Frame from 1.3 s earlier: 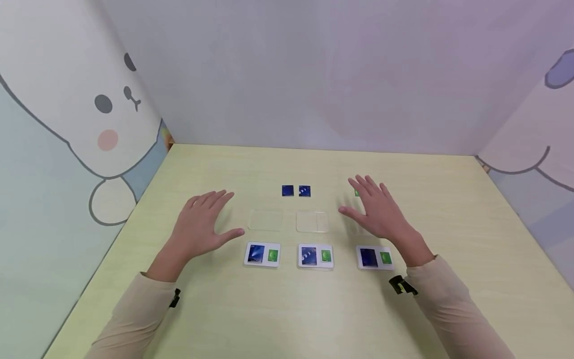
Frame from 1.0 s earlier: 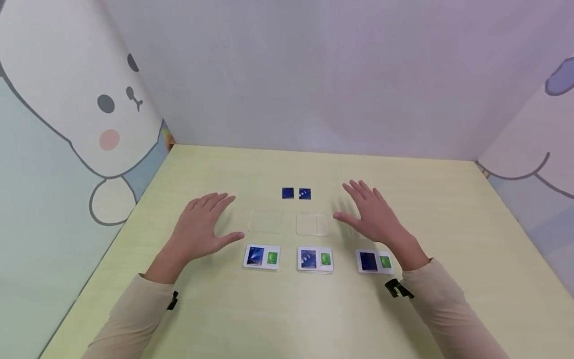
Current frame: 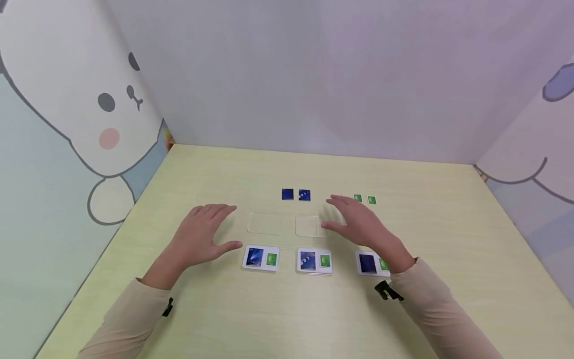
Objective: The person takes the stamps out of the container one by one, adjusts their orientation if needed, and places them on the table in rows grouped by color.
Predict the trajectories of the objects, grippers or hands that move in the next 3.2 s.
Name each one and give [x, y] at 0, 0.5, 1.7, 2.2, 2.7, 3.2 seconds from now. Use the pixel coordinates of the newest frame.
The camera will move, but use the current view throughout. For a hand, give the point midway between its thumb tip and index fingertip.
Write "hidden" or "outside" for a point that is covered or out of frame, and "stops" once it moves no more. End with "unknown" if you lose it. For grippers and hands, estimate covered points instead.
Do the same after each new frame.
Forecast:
left hand: [235, 227] [240, 232] [242, 249] [243, 254] [244, 256] [245, 259]
right hand: [326, 214] [318, 216] [299, 226] [294, 230] [288, 233] [281, 236]

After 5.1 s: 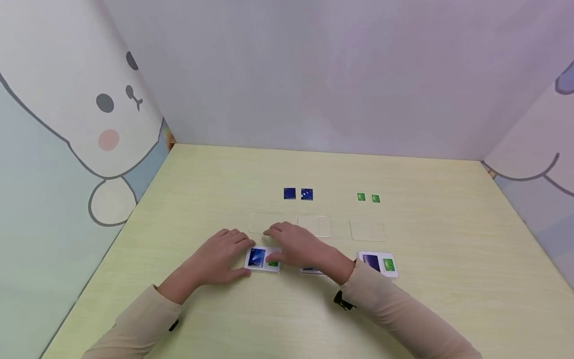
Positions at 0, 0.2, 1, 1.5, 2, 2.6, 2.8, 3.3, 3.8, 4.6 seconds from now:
right hand: [263, 250] [261, 252] [257, 259] [256, 261] [254, 262] [253, 263] [253, 262] [254, 261] stops

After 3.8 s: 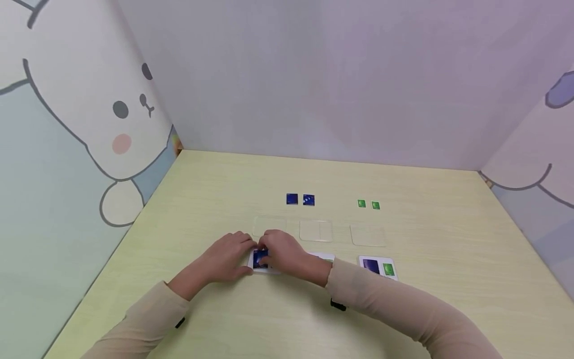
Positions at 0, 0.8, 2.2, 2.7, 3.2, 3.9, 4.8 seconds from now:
blue square stamp: [260, 258] [259, 259] [266, 253] [268, 249] [273, 242] [278, 237] [274, 230]
right hand: [256, 259] [257, 257] [265, 250] [267, 246] [271, 239] [278, 233] [274, 226]

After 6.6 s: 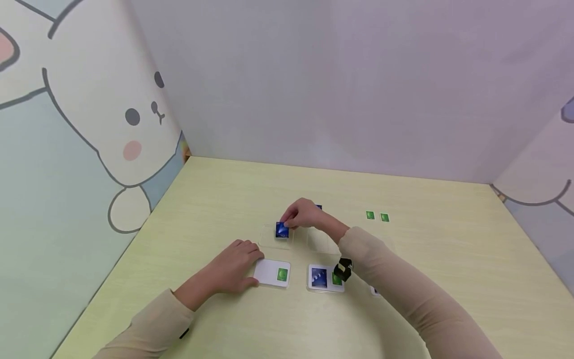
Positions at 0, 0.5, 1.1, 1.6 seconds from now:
blue square stamp: [283, 230] [282, 226] [281, 218] [283, 213]
right hand: [283, 226] [284, 222] [282, 215] [283, 209]

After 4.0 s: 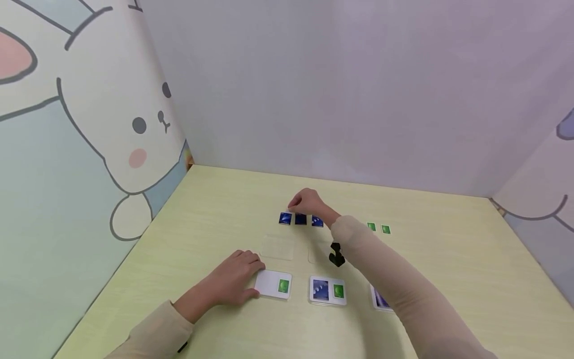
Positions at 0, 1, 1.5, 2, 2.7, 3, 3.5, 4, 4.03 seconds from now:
right hand: [289, 211] [292, 221] [294, 225] [296, 228] [297, 235] [296, 237] [291, 242] [287, 251] [287, 251]

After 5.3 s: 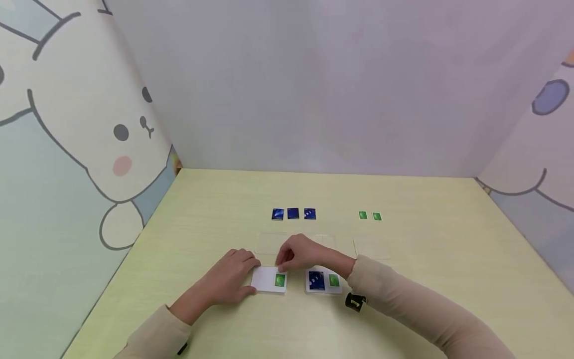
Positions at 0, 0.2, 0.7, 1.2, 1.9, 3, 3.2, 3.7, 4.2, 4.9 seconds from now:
small green stamp: [280, 280] [280, 280] [280, 280] [279, 279] [280, 274] [282, 267] [282, 266] [282, 266] [288, 263] [296, 259]
right hand: [277, 273] [277, 273] [275, 277] [273, 283] [274, 279] [277, 272] [277, 271] [279, 266] [284, 263] [294, 259]

